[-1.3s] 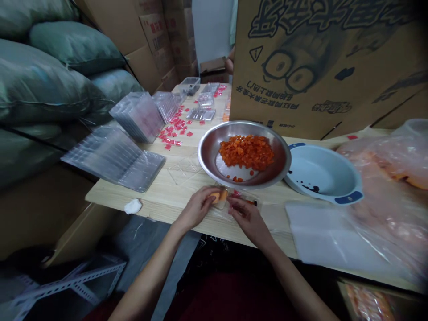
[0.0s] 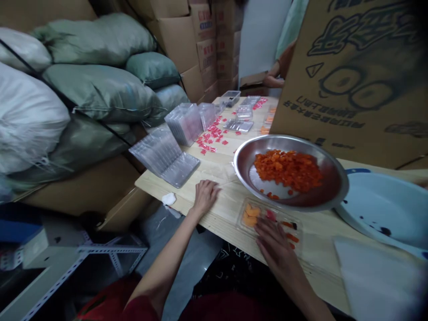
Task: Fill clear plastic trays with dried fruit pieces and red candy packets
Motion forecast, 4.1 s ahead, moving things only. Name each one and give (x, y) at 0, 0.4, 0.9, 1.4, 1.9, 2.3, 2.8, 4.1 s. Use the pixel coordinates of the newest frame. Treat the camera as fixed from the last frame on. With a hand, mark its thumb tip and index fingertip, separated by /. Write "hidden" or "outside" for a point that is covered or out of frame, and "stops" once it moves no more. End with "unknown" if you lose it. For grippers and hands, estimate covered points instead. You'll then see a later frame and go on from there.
clear plastic tray lid: hidden hidden hidden (181, 167) (180, 168) (236, 225) (266, 242) (257, 226)
pale orange crescent slices: (251, 215) (251, 215) (251, 215) (251, 215) (251, 215) (251, 215) (251, 215) (242, 229)
left hand: (214, 188)/(215, 185) (187, 174)/(185, 177) (185, 175)/(184, 179) (182, 179)/(184, 180) (175, 175)/(177, 178) (217, 237)/(213, 243) (242, 231)/(237, 217) (249, 234)/(247, 223)
right hand: (260, 241)/(253, 228) (273, 249)/(267, 232) (273, 251)/(265, 233) (269, 254)/(263, 235) (262, 249)/(257, 233) (255, 219)/(248, 208) (303, 255)/(305, 242) (328, 283)/(337, 284)

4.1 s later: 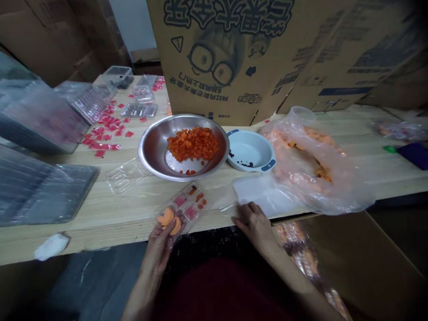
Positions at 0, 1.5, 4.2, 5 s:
clear plastic compartment tray: (183, 210) (195, 228) (395, 296) hidden
clear plastic tray lid: (183, 209) (197, 227) (394, 295) hidden
small clear plastic bag: (262, 194) (218, 215) (393, 296) hidden
pale orange crescent slices: (169, 221) (182, 238) hidden hidden
left hand: (177, 220)/(174, 212) (193, 238)/(190, 230) unknown
right hand: (235, 217)/(239, 214) (221, 204)/(222, 210) (412, 309)/(410, 309) unknown

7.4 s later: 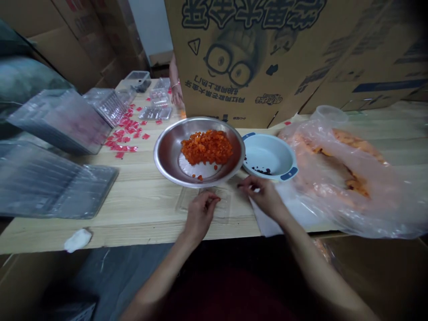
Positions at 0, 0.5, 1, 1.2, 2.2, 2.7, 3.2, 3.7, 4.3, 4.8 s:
clear plastic compartment tray: (203, 203) (203, 203) (203, 203) (203, 203) (203, 203) (205, 205) (207, 202) (209, 209) (209, 213) (207, 214)
red candy packet: hidden hidden hidden hidden hidden hidden hidden (166, 184) (170, 188) (174, 193)
dark dried berry: (239, 185) (225, 199) stops
orange dried fruit pieces: hidden hidden hidden (184, 159) (209, 193) (224, 213) stops
left hand: (216, 198)/(217, 199) (199, 170)/(203, 168) (188, 166)/(192, 164) (183, 162)/(186, 158) (223, 205)/(227, 205) (181, 211)/(186, 209) (136, 148)/(133, 143) (159, 191)/(161, 182) (175, 192)/(177, 188) (170, 193)/(175, 195)
right hand: (241, 183)/(242, 184) (235, 180)/(229, 179) (205, 167)/(200, 169) (207, 167)/(204, 169) (218, 172)/(220, 173) (219, 216)/(212, 215) (216, 226)/(207, 212) (223, 236)/(213, 221) (225, 241)/(216, 228) (219, 233)/(209, 224)

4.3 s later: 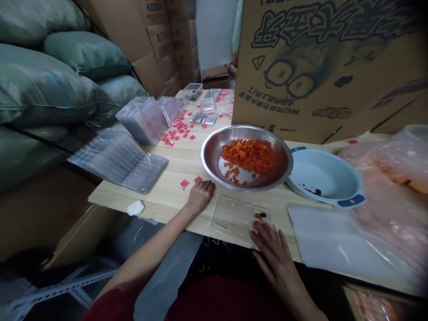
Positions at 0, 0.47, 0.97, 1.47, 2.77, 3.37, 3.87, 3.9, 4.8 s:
red candy packet: (207, 185) (211, 190) (244, 211) stops
large plastic bag of orange slices: (395, 187) (395, 187) (395, 187) (395, 187) hidden outside (411, 204) stops
left hand: (212, 189)/(214, 186) (211, 188)/(213, 191) (236, 203)/(234, 205) (201, 182)/(203, 185) unknown
right hand: (258, 251)/(252, 234) (253, 240)/(245, 228) (248, 234)/(243, 218) (250, 245)/(245, 228) unknown

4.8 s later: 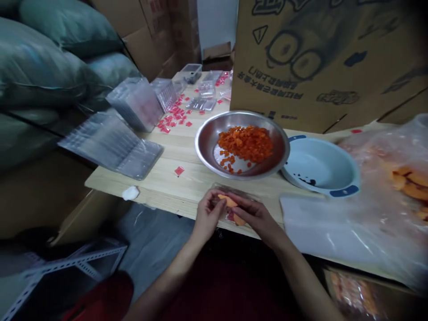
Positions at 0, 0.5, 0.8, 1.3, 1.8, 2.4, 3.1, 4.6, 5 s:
clear plastic tray lid: hidden hidden hidden hidden hidden (143, 156) (137, 155) (232, 209) (229, 210)
red candy packet: (238, 197) (238, 197) (238, 197) (238, 197) (238, 197) (238, 197) (238, 197) (236, 202) (229, 200)
pale orange crescent slices: (231, 205) (231, 200) (232, 199) (218, 199) (216, 200) (216, 200) (216, 200) (217, 202) (215, 213)
dark dried berry: (256, 201) (256, 201) (256, 201) (256, 201) hidden hidden hidden (254, 206) (245, 193)
orange dried fruit pieces: hidden hidden hidden hidden hidden hidden hidden (249, 207) (241, 196)
orange dried fruit pieces: hidden hidden hidden hidden hidden hidden hidden (245, 223) (245, 209)
left hand: (230, 198)/(227, 195) (219, 192)/(220, 188) (233, 206)/(231, 198) (213, 206)/(215, 202) (203, 194)/(205, 180) (151, 162)/(148, 165) (139, 165)/(142, 167) (221, 202)/(214, 195) (220, 217)/(216, 207)
right hand: (235, 208)/(228, 194) (235, 194)/(231, 192) (237, 188)/(225, 196) (223, 204)/(218, 197) unknown

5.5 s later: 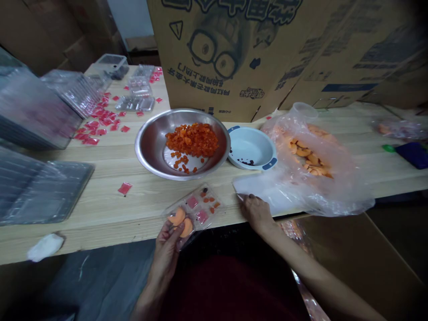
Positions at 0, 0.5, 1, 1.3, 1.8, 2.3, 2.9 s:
clear plastic compartment tray: (193, 214) (204, 210) (224, 221) (227, 218) (247, 211) (245, 208) (268, 194)
clear plastic tray lid: (193, 213) (204, 210) (224, 220) (227, 218) (247, 210) (245, 207) (268, 193)
small clear plastic bag: (263, 193) (261, 195) (258, 197) (259, 197) (255, 203) (248, 206) (265, 197)
red candy packet: (193, 202) (202, 199) (225, 210) (229, 206) (236, 202) (244, 198) hidden
red candy packet: (202, 217) (213, 213) (234, 227) (237, 224) (246, 219) (256, 213) hidden
pale orange crescent slices: (181, 221) (193, 218) (215, 230) (218, 224) (230, 219) hidden hidden
dark dried berry: (205, 190) (215, 186) (236, 197) (239, 195) (245, 190) (251, 185) hidden
orange dried fruit pieces: (203, 194) (213, 191) hidden hidden hidden hidden hidden
orange dried fruit pieces: (211, 204) (223, 201) (242, 212) (250, 210) (263, 207) (262, 199) hidden
left hand: (185, 224)/(180, 214) (196, 221)/(191, 211) (221, 230)/(212, 222) (224, 225)/(217, 216) (243, 222)/(236, 215) (231, 230)/(228, 228) (235, 200)/(233, 191)
right hand: (247, 204)/(245, 205) (244, 202)/(249, 206) (250, 205)/(250, 207) (244, 191)/(242, 196) (238, 214)/(238, 220) (224, 233)/(221, 240) (288, 190)/(279, 175)

